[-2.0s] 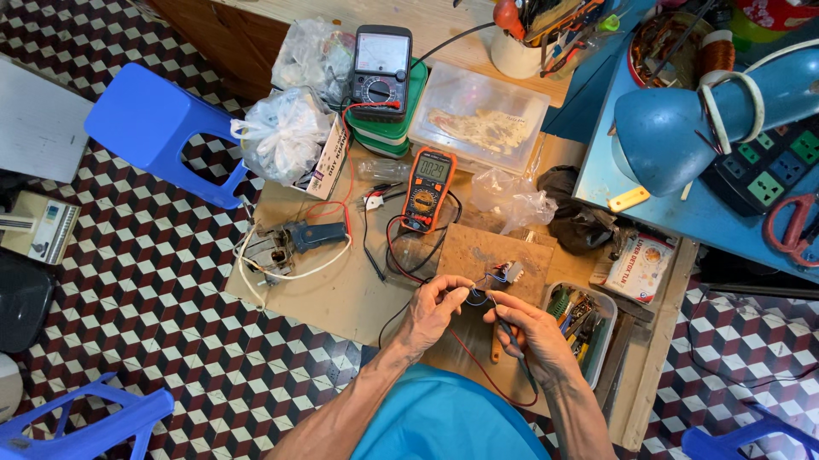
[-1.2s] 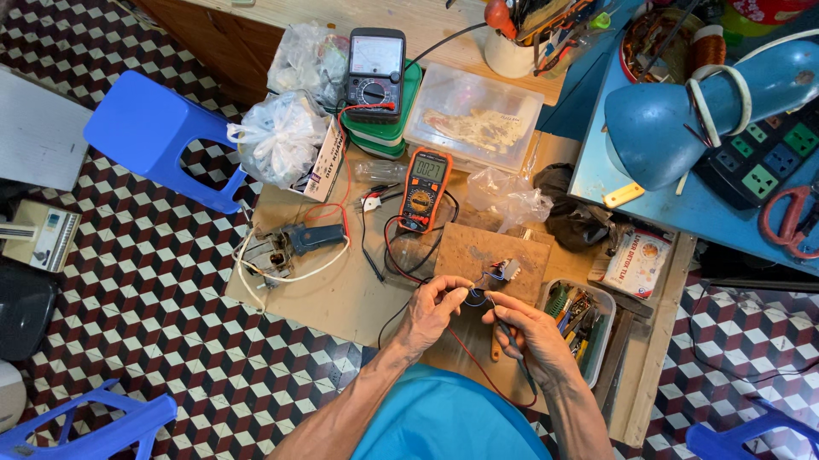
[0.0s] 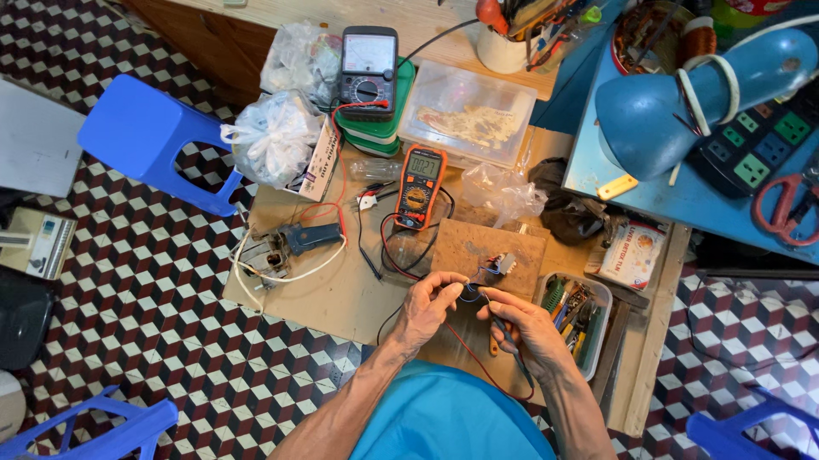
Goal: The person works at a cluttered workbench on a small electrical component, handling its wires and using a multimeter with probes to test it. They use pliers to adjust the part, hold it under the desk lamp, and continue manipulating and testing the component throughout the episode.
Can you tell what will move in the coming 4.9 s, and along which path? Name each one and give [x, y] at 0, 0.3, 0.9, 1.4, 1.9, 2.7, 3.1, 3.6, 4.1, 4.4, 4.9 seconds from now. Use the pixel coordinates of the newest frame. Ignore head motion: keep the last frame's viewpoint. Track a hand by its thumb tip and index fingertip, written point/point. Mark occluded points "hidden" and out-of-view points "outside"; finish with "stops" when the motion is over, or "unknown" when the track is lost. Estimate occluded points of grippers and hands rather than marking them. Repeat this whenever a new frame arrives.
gray multimeter probe with red tip: [504, 330] [474, 347] [413, 293] [456, 258] [483, 229] [503, 190] [522, 184] [520, 195] [514, 197] [512, 195] [357, 164]
left hand: [458, 287]/[463, 283] [427, 297]/[434, 288] [400, 310]/[408, 316] [448, 271]/[442, 266] [483, 237]/[478, 227] [510, 195]/[501, 209] [529, 188]/[516, 201] [531, 212]/[519, 209] [524, 213]/[514, 220] [527, 215]/[519, 215] [362, 170]/[361, 181]
right hand: [495, 303]/[482, 289] [468, 323]/[452, 304] [439, 278]/[427, 264] [498, 250]/[485, 238] [529, 224]/[516, 210] [557, 209]/[546, 205] [530, 211]/[524, 207] [547, 213]/[537, 211] [552, 217]/[533, 213] [557, 217]/[540, 212] [583, 271]/[573, 266]

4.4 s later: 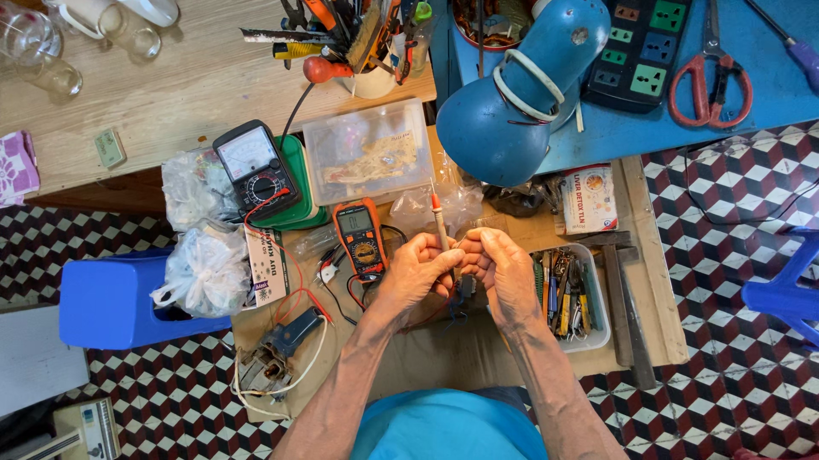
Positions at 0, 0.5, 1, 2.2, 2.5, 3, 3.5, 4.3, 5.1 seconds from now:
small electrical component with blue wires: [466, 287] [466, 287] [466, 287] [465, 286] [466, 290] [495, 282] [468, 290] [442, 306] [445, 345]
gray multimeter probe with red tip: [440, 226] [298, 261] [310, 274] [313, 281] stops
tiny silver fuse with wire leads: [480, 224] hidden hidden hidden hidden hidden hidden hidden [450, 277]
left hand: [458, 249]/[455, 246] [293, 274]/[302, 279] [309, 273]/[296, 261] [456, 304]/[456, 281] [460, 310]/[453, 277] [429, 326]/[436, 314] [445, 302]/[454, 283] [427, 307]/[436, 295] [434, 377]/[437, 340]
right hand: [489, 233]/[472, 235] [547, 261]/[537, 258] [516, 299]/[508, 295] [474, 297]/[470, 277] [476, 296]/[474, 277] [492, 293]/[501, 263] [471, 313]/[473, 279] [441, 320]/[446, 301] [452, 357]/[449, 357]

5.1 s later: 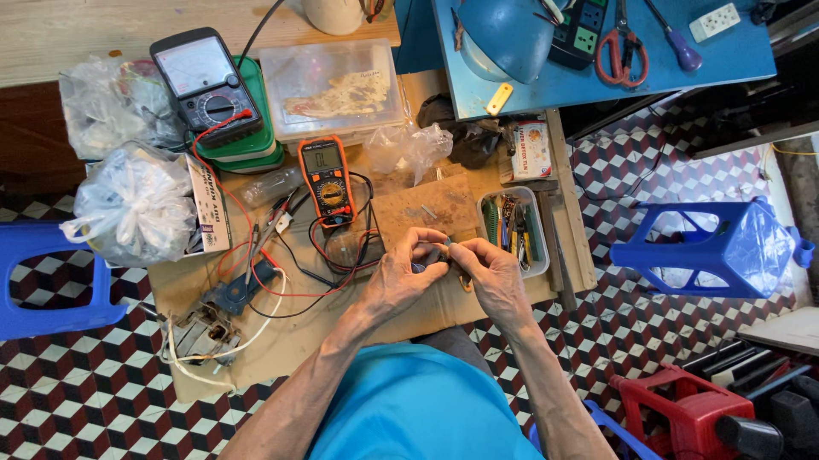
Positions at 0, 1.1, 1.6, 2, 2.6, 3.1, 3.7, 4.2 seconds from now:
small electrical component with blue wires: [438, 253] [475, 239] [467, 280] [450, 270] [451, 273] [457, 222] [469, 190] [463, 193]
left hand: [442, 268]/[439, 239] [487, 242]/[472, 221] [483, 285]/[467, 257] [448, 267]/[443, 259] [443, 265]/[444, 262] [466, 217]/[454, 210] [467, 193]/[466, 178] [464, 181]/[460, 182]
right hand: [456, 249]/[449, 255] [496, 228]/[487, 232] [484, 268]/[474, 271] [541, 217]/[530, 217] [522, 244]/[524, 237] [510, 228]/[521, 220] [513, 220]/[518, 213] [588, 198]/[572, 185]

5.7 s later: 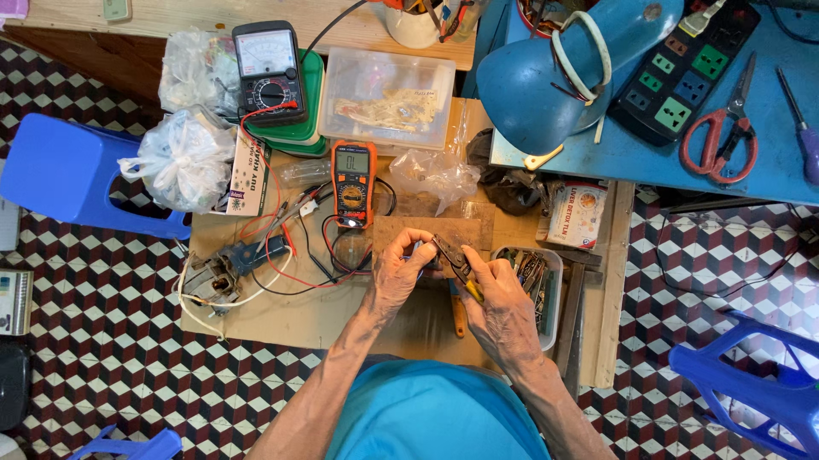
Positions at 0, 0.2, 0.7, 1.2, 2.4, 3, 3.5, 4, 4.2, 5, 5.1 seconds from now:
small electrical component with blue wires: [424, 250] [423, 254] [424, 254] [433, 274] [423, 278] [416, 266] [426, 254] stops
yellow-handled pliers: [462, 271] [462, 272] [467, 273] [495, 277] [464, 293] [482, 277] [466, 278] stops
left hand: [431, 247]/[434, 245] [429, 247]/[433, 247] [435, 249]/[435, 249] [449, 274]/[448, 275] [437, 280]/[431, 269] [427, 259]/[424, 253] [434, 252]/[432, 242] [435, 254]/[435, 239] stops
right hand: [461, 290]/[467, 247] [463, 294]/[468, 250] [471, 287]/[475, 266] [486, 287]/[481, 290] [477, 318]/[482, 284] [472, 295]/[468, 293] [461, 292]/[471, 279] [456, 286]/[470, 273] [454, 284]/[466, 273] [458, 283]/[475, 269] [454, 282]/[468, 273]

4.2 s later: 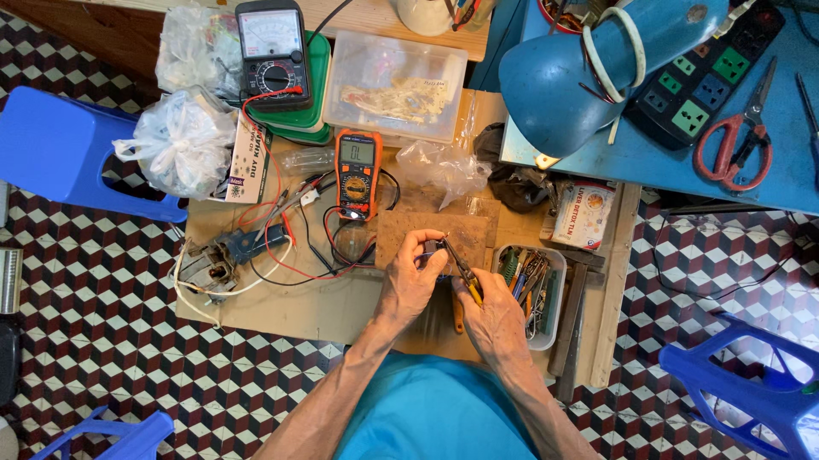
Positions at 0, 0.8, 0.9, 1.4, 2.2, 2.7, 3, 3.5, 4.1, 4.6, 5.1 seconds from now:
small electrical component with blue wires: [433, 248] [433, 249] [433, 250] [434, 250] [434, 252] [428, 263] [409, 246] [418, 239] [406, 246] stops
yellow-handled pliers: [467, 275] [469, 271] [468, 273] [469, 271] [470, 271] [527, 265] [549, 302] [522, 301] [528, 305] stops
left hand: [443, 254]/[439, 237] [445, 257]/[439, 237] [446, 256]/[439, 236] [449, 257]/[443, 236] [449, 258]/[443, 241] [441, 268]/[437, 262] [417, 250]/[416, 236] [421, 240]/[415, 222] [400, 244]/[402, 226] [328, 225]/[333, 210] [355, 219]/[363, 210]
right hand: [458, 284]/[470, 272] [462, 284]/[480, 270] [458, 283]/[473, 274] [471, 294]/[484, 273] [468, 287]/[483, 275] [519, 263]/[519, 274] [538, 299]/[552, 309] [509, 316]/[530, 295] [437, 243]/[444, 241] [449, 247]/[452, 248] [437, 251]/[443, 243]

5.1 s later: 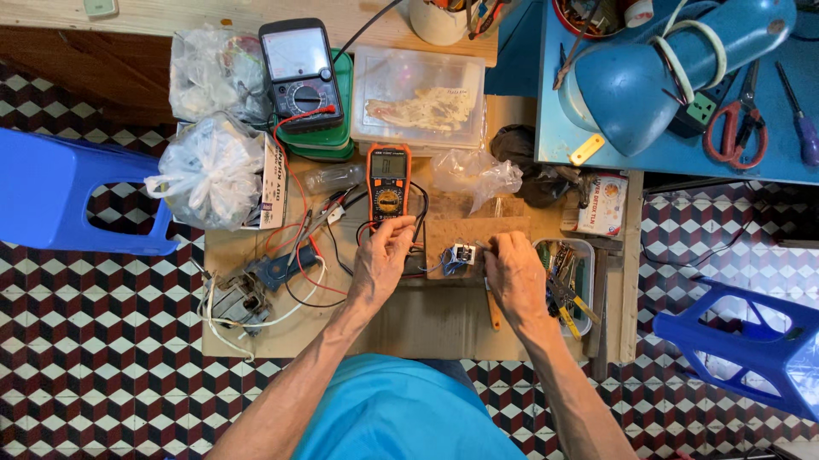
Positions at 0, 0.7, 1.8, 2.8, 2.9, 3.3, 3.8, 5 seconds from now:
gray multimeter probe with red tip: [320, 221] [320, 221] [320, 221] [320, 221] [320, 221] [320, 221] [310, 224] [418, 290]
left hand: [408, 232]/[410, 222] [377, 215]/[381, 206] [442, 188]/[446, 146] [381, 259]/[379, 252] [392, 272]/[388, 258] [382, 292]/[374, 290] [307, 249]/[286, 242] [407, 287]/[414, 281]
right hand: [488, 254]/[495, 246] [508, 235]/[513, 216] [486, 175]/[481, 175] [533, 319]/[561, 298] [529, 327]/[554, 306] [498, 363]/[509, 344] [484, 356]/[492, 335] [407, 324]/[424, 305]

